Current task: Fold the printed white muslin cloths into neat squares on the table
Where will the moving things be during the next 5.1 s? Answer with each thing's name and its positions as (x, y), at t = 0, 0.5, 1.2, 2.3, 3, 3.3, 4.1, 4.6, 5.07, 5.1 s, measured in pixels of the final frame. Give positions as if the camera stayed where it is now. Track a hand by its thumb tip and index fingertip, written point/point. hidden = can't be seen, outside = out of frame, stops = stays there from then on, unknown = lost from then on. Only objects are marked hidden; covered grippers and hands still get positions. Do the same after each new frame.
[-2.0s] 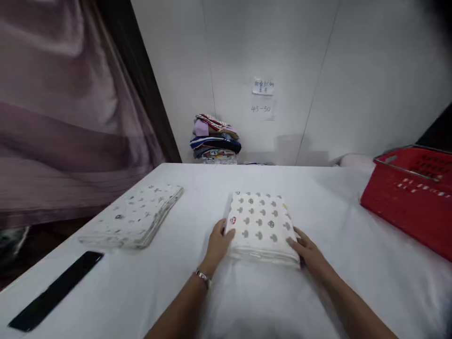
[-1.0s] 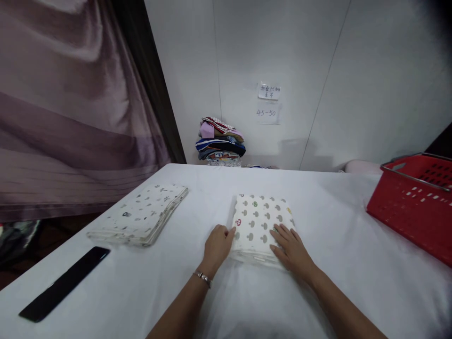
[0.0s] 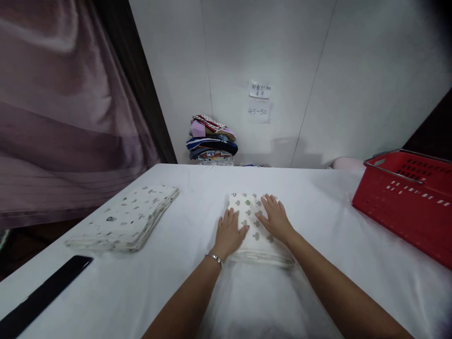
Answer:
left hand: (247, 225)/(239, 212) (251, 208)/(242, 198) (248, 209)/(240, 198) (251, 248)/(253, 246) (249, 244)/(249, 250) (250, 249)/(250, 252) (254, 249)/(254, 249) (256, 250)/(257, 246) (255, 244)/(256, 250) (255, 244)/(256, 250)
right hand: (258, 214)/(262, 199) (260, 212)/(265, 202) (257, 208)/(260, 198) (277, 249)/(273, 252) (280, 247)/(277, 253) (280, 253)/(276, 256) (282, 250)/(275, 250) (284, 249)/(277, 251) (280, 251)/(274, 250) (281, 251)/(274, 250)

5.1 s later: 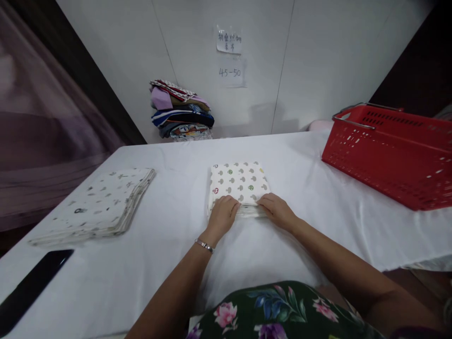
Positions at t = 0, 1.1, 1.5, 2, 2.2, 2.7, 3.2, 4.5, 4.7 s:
left hand: (238, 204)/(239, 209) (238, 211)/(241, 210) (238, 209)/(239, 213) (236, 209)/(238, 213) (236, 208)/(237, 212) (236, 207)/(238, 210) (236, 206)/(237, 209) (243, 213)/(244, 212) (242, 212)/(243, 212)

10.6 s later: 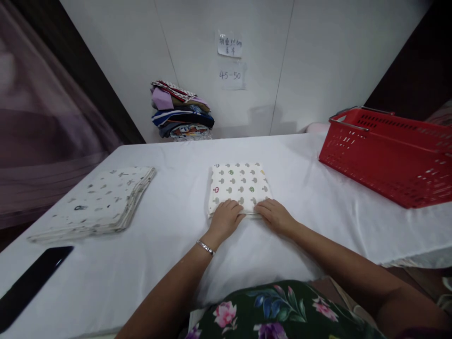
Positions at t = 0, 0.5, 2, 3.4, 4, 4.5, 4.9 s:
left hand: (244, 215)/(243, 212) (244, 213)/(244, 212) (221, 213)/(220, 214) (221, 214)/(222, 213) (219, 214)/(222, 215) (238, 222)/(242, 206) (237, 222)/(242, 205)
right hand: (262, 213)/(254, 212) (257, 210)/(253, 211) (258, 213)/(251, 215) (258, 215)/(251, 212) (258, 215)/(250, 213) (262, 219)/(250, 215) (250, 203)/(239, 196)

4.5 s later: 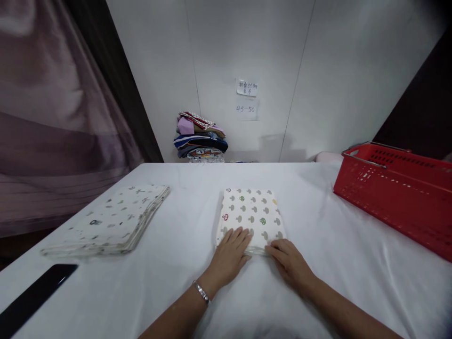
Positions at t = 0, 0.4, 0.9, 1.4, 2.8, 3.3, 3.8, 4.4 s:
white muslin cloth with grey tree print: (250, 218) (249, 218) (252, 216) (250, 216) (270, 221) (277, 221) stops
left hand: (249, 256)/(254, 236) (248, 256)/(254, 236) (242, 226)/(246, 227) (242, 221)/(238, 209) (265, 244)/(258, 225) (252, 232)/(257, 217) (233, 212)/(239, 206) (232, 210)/(238, 207)
right hand: (277, 255)/(263, 249) (264, 235)/(253, 226) (243, 243)/(239, 226) (250, 231)/(243, 218) (295, 216)/(294, 198) (271, 230)/(268, 213) (266, 255)/(263, 228) (268, 261)/(260, 238)

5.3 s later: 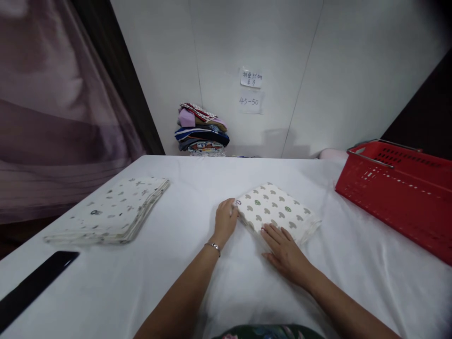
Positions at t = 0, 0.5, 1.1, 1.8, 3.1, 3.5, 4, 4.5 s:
white muslin cloth with grey tree print: (276, 217) (273, 219) (273, 218) (250, 208) stops
left hand: (236, 206)/(236, 198) (257, 210)/(250, 198) (250, 200)/(243, 200) (222, 207)/(215, 201) (230, 225)/(231, 215) (229, 225)/(234, 218) (231, 223)/(236, 220) (232, 223)/(236, 221)
right hand: (267, 253)/(259, 232) (282, 215)/(285, 204) (303, 213)/(305, 205) (279, 195)/(278, 189) (278, 235)/(282, 242) (277, 244)/(271, 235) (278, 237)/(271, 233) (278, 240)/(270, 236)

